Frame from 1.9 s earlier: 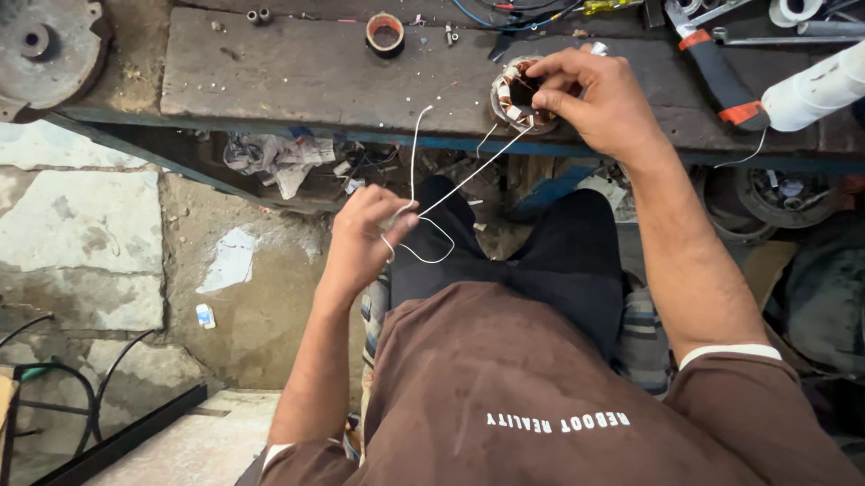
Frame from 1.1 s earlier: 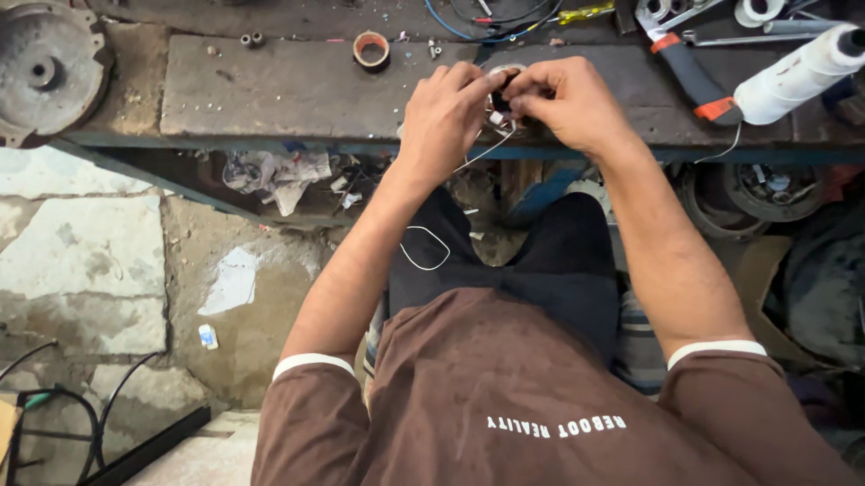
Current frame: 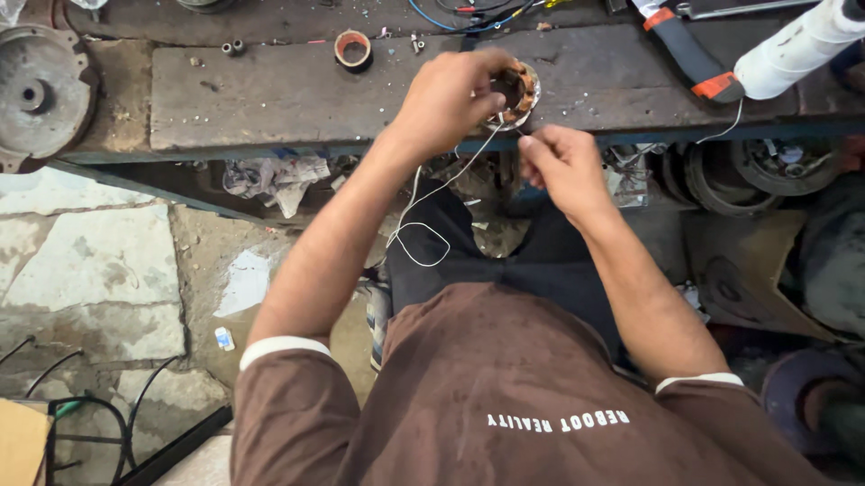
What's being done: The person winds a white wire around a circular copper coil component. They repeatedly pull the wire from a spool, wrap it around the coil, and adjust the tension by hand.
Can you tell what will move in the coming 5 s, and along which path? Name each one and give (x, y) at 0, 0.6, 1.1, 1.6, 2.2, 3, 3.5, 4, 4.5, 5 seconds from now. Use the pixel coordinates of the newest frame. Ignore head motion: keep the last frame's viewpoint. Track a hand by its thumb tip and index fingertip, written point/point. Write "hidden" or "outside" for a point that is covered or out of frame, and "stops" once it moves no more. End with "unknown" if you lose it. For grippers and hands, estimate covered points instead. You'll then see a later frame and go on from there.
copper coil stator ring: (506, 94) (515, 107) (515, 107) (515, 107) (515, 107) (496, 103) (503, 106) (498, 106) stops
length of white wire: (412, 205) (611, 196) (545, 182) (604, 190) (575, 226) (583, 206) (595, 212) (594, 207) (673, 214) (593, 243)
left hand: (499, 104)/(514, 67) (310, 142)/(482, 1) outside unknown
right hand: (523, 139)/(523, 157) (807, 326)/(806, 320) (583, 186)/(581, 170) (708, 240)/(710, 258) (685, 274)/(693, 273) (627, 250)/(625, 272) (656, 260)/(653, 280) (657, 261)/(652, 280) (837, 300)/(790, 317) (767, 298)/(739, 333)

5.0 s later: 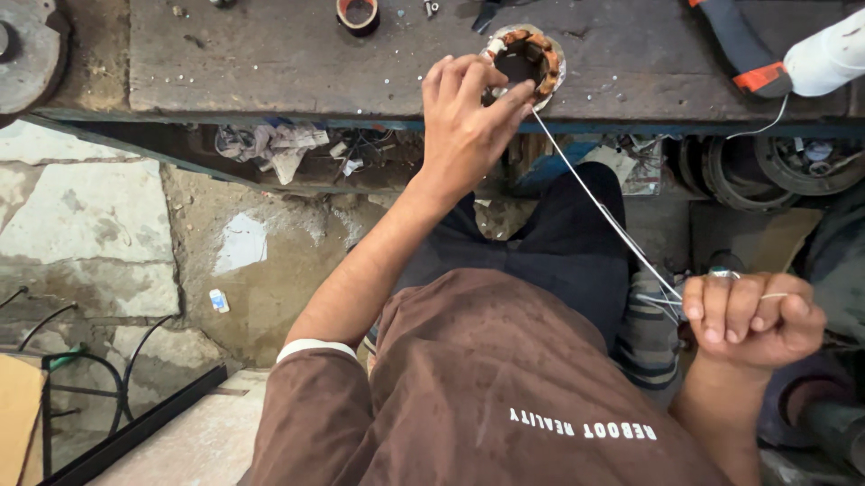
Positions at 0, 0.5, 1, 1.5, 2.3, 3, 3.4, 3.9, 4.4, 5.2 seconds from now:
copper coil stator ring: (523, 66) (523, 64) (526, 61) (523, 59) (523, 59) (523, 59) (523, 59) (523, 59) (523, 59) (551, 64)
length of white wire: (615, 225) (589, 216) (595, 204) (582, 218) (536, 246) (533, 175) (560, 207) (525, 151) (531, 178) (558, 198)
left hand: (523, 103)/(522, 86) (523, 101)/(517, 88) (530, 98)/(528, 83) (538, 129)/(529, 104) (522, 155)/(524, 167) (463, 96)/(459, 108) (571, 200)/(568, 180) (425, 78)/(417, 106) (362, 51)/(352, 78) (552, 116)/(542, 18)
right hand: (803, 302)/(764, 336) (687, 252)/(682, 285) (676, 239)/(663, 267) (647, 269)/(632, 294) (619, 253)/(607, 263) (610, 227)/(605, 229) (599, 206)/(590, 214) (630, 229)/(619, 235) (749, 249)/(738, 251) (603, 232)/(602, 245)

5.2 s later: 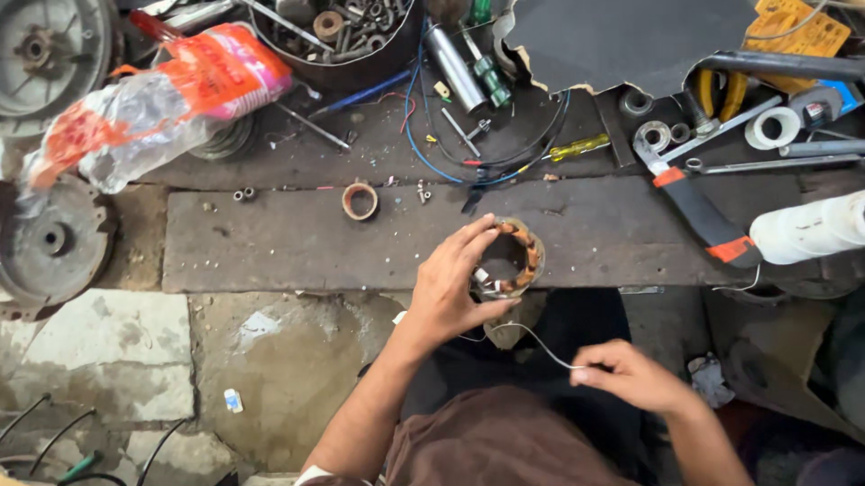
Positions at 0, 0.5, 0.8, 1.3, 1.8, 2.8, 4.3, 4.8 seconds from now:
length of white wire: (534, 335) (442, 321) (469, 355) (480, 325) (503, 401) (505, 404) (486, 334) (473, 320)
left hand: (512, 299)/(491, 230) (554, 344)/(540, 292) (555, 392)/(541, 367) (395, 328)/(397, 340) (404, 464)/(394, 450) (481, 294)/(490, 287) (463, 320)/(472, 316) (472, 347)/(489, 346)
right hand: (578, 375)/(579, 383) (546, 338)/(552, 349) (559, 356)/(562, 372) (649, 378)/(633, 373) (638, 288)/(633, 275) (556, 325)/(545, 315) (552, 243)/(534, 235) (514, 238)/(503, 226)

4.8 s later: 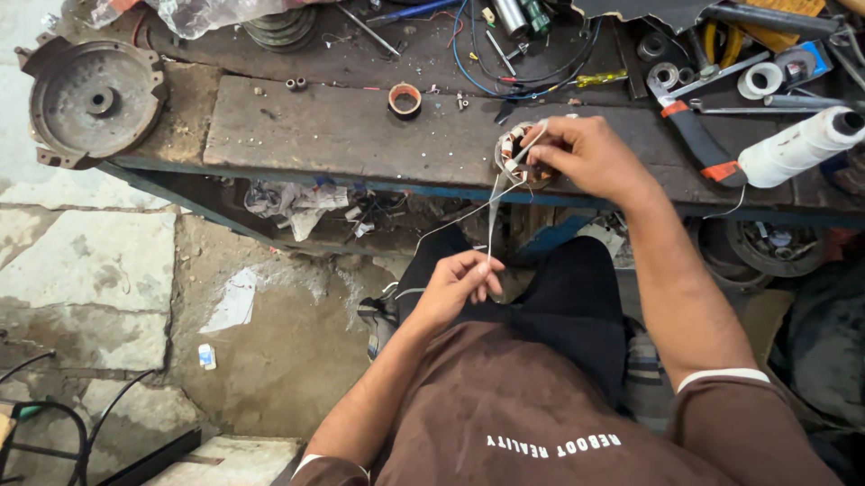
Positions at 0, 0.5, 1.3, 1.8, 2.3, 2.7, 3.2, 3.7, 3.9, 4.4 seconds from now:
length of white wire: (491, 232) (434, 211) (535, 112) (488, 159) (510, 143) (596, 249) (587, 286) (528, 272) (534, 278) (532, 279)
left hand: (486, 263)/(499, 267) (449, 226)/(458, 227) outside outside/(580, 8) outside/(526, 9) (592, 95)/(594, 68) (538, 154)/(538, 125) (513, 178)/(504, 159) (492, 205)/(487, 180) (487, 228)/(482, 209)
right hand: (537, 150)/(528, 142) (522, 207)/(524, 177) (754, 317)/(750, 319) (650, 305)/(645, 303) (605, 287)/(605, 310) (718, 346)/(708, 362) (717, 353)/(724, 366) (509, 287)/(502, 289) (525, 298)/(518, 307) (529, 293)/(521, 303)

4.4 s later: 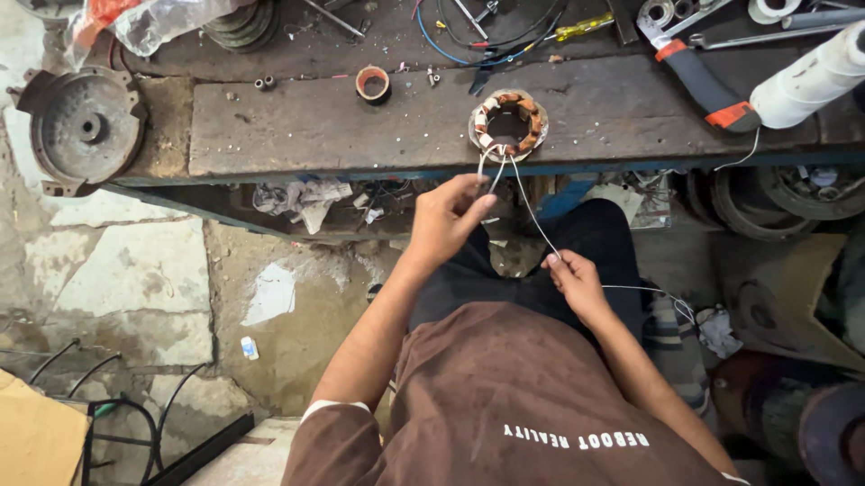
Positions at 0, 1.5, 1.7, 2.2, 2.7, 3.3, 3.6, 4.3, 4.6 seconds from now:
length of white wire: (549, 243) (573, 228) (580, 235) (570, 243) (568, 250) (541, 224) (536, 207) (518, 248) (514, 213)
left hand: (487, 197)/(481, 177) (495, 120)/(497, 58) (491, 128)/(497, 78) (497, 155)/(499, 135) (519, 170)/(521, 130) (498, 145)/(505, 122) (504, 159)/(509, 130) (506, 163)/(507, 133) (502, 162)/(509, 138)
right hand: (552, 257)/(545, 267) (601, 252)/(602, 250) (610, 262)/(615, 258) (610, 275)/(615, 272) (600, 270)/(610, 263) (515, 208)/(528, 182) (529, 212)/(526, 226) (513, 260)/(518, 250) (516, 230)/(510, 243)

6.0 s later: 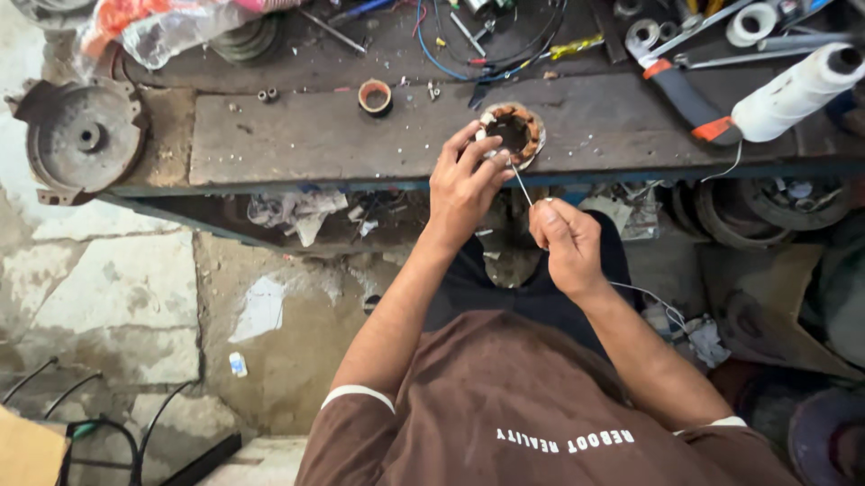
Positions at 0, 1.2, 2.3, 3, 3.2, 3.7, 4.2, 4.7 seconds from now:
length of white wire: (534, 209) (541, 264) (531, 274) (538, 267) (526, 268) (496, 240) (520, 272) (495, 221)
left hand: (509, 172)/(506, 154) (512, 219)/(516, 214) (543, 249)/(540, 243) (539, 250)/(539, 247) (538, 249)/(537, 244) (419, 200)/(419, 196) (531, 256)/(532, 250) (398, 180)/(395, 183)
right hand: (548, 206)/(544, 237) (604, 255)/(597, 254) (559, 247)/(554, 260) (558, 244)/(553, 251) (545, 236)/(544, 244) (600, 283)/(596, 284) (543, 248)/(543, 258) (615, 278)/(612, 282)

